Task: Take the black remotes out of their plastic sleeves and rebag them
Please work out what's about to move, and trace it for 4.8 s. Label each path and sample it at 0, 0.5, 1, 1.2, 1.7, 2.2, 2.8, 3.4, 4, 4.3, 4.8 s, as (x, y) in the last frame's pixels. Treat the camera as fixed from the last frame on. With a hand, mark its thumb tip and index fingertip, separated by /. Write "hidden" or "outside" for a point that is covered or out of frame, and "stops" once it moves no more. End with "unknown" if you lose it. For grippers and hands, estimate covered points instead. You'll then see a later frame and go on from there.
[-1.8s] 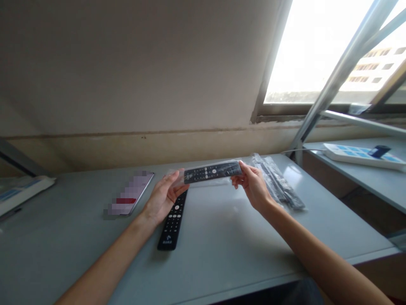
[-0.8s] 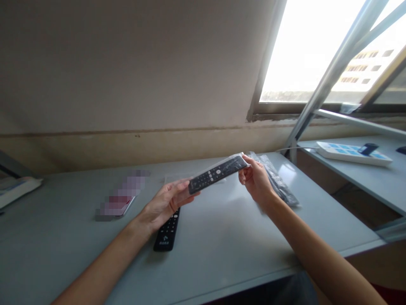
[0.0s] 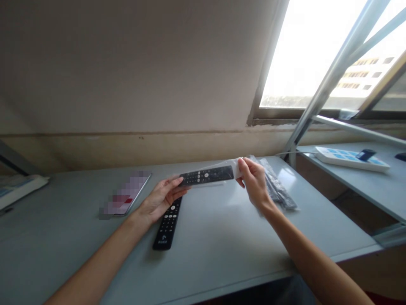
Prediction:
black remote: (206, 176) (193, 167) (181, 167) (181, 167) (174, 168) (175, 171) (155, 166) (156, 162) (167, 164) (170, 165) (171, 166)
clear plastic sleeve: (211, 173) (184, 156) (187, 152) (194, 158) (193, 165) (196, 167) (211, 160) (197, 175) (196, 178) stops
left hand: (184, 181)/(183, 178) (180, 176)/(182, 176) (174, 172)/(172, 172) (171, 170)/(169, 171) (159, 164)/(159, 170) (160, 165)/(158, 173) (137, 162)/(135, 169) (140, 171)/(140, 170) (151, 169)/(152, 171) stops
right hand: (239, 159)/(243, 177) (219, 130)/(225, 147) (223, 127)/(231, 140) (228, 141)/(235, 153) (225, 158)/(227, 165) (225, 161)/(227, 169) (237, 156)/(238, 165) (225, 165)/(228, 174) (222, 173)/(223, 169) (224, 175)/(222, 171) (226, 174)/(222, 173)

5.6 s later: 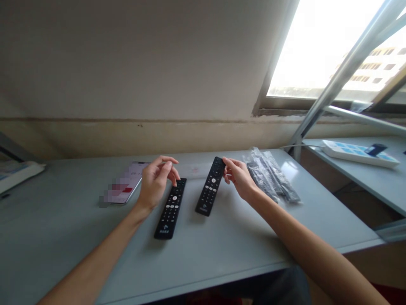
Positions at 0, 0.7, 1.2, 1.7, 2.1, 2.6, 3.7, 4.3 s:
black remote: (171, 208) (171, 208) (171, 208) (175, 218) (174, 219) (175, 218) (172, 220) (175, 217)
black remote: (211, 186) (200, 207) (198, 218) (192, 213) (192, 211) (193, 211) (189, 215) (192, 214)
black remote: (263, 183) (263, 183) (263, 183) (263, 183) (263, 183) (263, 183) (251, 188) (253, 157)
clear plastic sleeve: (261, 180) (261, 180) (261, 180) (261, 180) (261, 180) (261, 180) (248, 184) (250, 152)
left hand: (175, 164)/(179, 165) (193, 179)/(198, 171) (192, 179)/(196, 170) (192, 185)/(199, 187) (188, 189)/(203, 187) (193, 191)/(206, 183) (199, 201)/(207, 192) (202, 202)/(211, 200)
right hand: (222, 158)/(226, 170) (206, 179)/(209, 184) (196, 209)/(193, 203) (195, 204)/(193, 194) (195, 201)/(196, 198) (213, 171)/(212, 179) (255, 200)/(249, 189) (252, 162)/(254, 152)

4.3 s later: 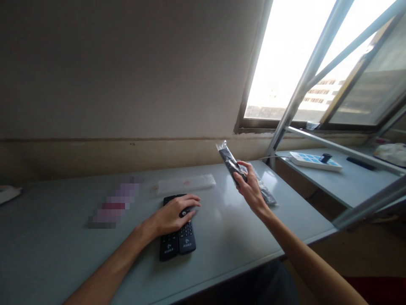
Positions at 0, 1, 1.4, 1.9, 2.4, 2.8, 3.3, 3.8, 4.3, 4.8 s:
black remote: (235, 169) (198, 178) (200, 180) (204, 184) (202, 184) (207, 179) (202, 182) (198, 180) (192, 167) (188, 164)
clear plastic sleeve: (232, 165) (192, 178) (194, 179) (197, 183) (195, 184) (198, 178) (196, 182) (190, 181) (189, 169) (185, 165)
left hand: (194, 213)/(202, 209) (175, 179)/(177, 174) (169, 176)/(175, 174) (171, 177)/(174, 182) (165, 175)/(165, 186) (166, 173)/(166, 174) (184, 185)/(179, 182) (178, 183)/(173, 179) (176, 181)/(174, 178) (174, 180)/(172, 176)
right hand: (235, 173)/(236, 164) (217, 175)/(213, 179) (218, 173)/(214, 181) (220, 171)/(216, 180) (221, 171)/(217, 180) (226, 168)/(222, 177) (223, 169)/(216, 172) (215, 176)/(214, 183) (207, 141)/(209, 149) (199, 139)/(205, 150)

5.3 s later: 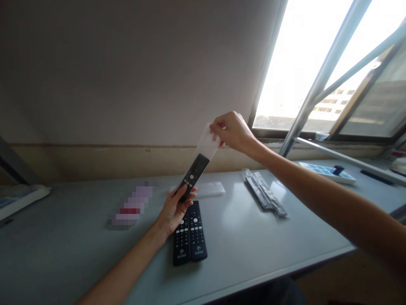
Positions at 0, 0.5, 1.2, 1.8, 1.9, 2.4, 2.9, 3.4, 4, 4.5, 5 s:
black remote: (192, 177) (177, 172) (161, 171) (166, 170) (172, 170) (181, 174) (180, 173) (180, 176) (207, 192) (216, 214) (211, 218)
clear plastic sleeve: (200, 158) (219, 153) (200, 180) (201, 184) (201, 184) (200, 186) (199, 189) stops
left hand: (188, 186)/(190, 185) (171, 180)/(174, 179) (158, 178)/(162, 179) (164, 174)/(167, 179) (167, 175)/(171, 179) (177, 178)/(179, 180) (174, 177)/(177, 177) (173, 179)/(178, 179) (203, 195)/(204, 191) (207, 211)/(209, 214) (207, 212)/(213, 212)
right hand: (213, 126)/(215, 136) (242, 142)/(245, 150) (223, 178)/(226, 175) (222, 181)/(222, 178) (224, 181)/(224, 177) (220, 185)/(217, 183) (211, 191)/(207, 184) (211, 191)/(212, 180) (220, 180)/(221, 192) (209, 196)/(219, 206) (206, 202)/(213, 203)

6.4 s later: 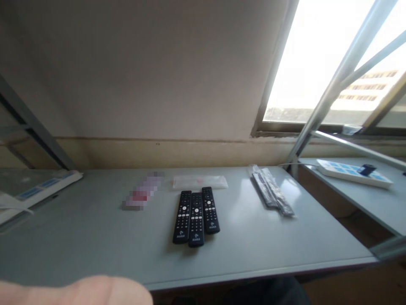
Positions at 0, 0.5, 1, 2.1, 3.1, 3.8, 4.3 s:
black remote: (263, 189) (263, 189) (263, 189) (260, 191) (253, 188) (225, 174) (218, 186)
clear plastic sleeve: (262, 186) (262, 186) (262, 186) (258, 187) (251, 184) (217, 168) (208, 183)

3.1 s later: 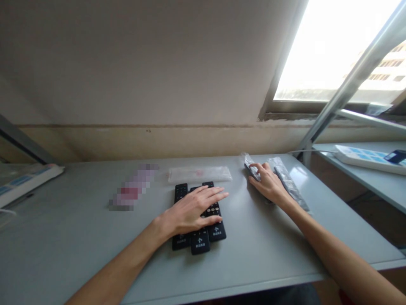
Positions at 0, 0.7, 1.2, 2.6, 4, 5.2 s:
black remote: (259, 180) (229, 166) (221, 182) (224, 168) (184, 153) (182, 166)
clear plastic sleeve: (256, 176) (218, 160) (208, 179) (215, 169) (194, 140) (210, 165)
left hand: (222, 220)/(231, 195) (216, 199)/(220, 198) (211, 182)/(211, 175) (186, 164)/(197, 163) (172, 159)/(171, 161) (167, 154)/(167, 163)
right hand: (251, 177)/(250, 167) (228, 171)/(223, 151) (221, 192)/(226, 164) (244, 163)/(242, 170) (213, 103)/(211, 111) (241, 158)/(241, 166)

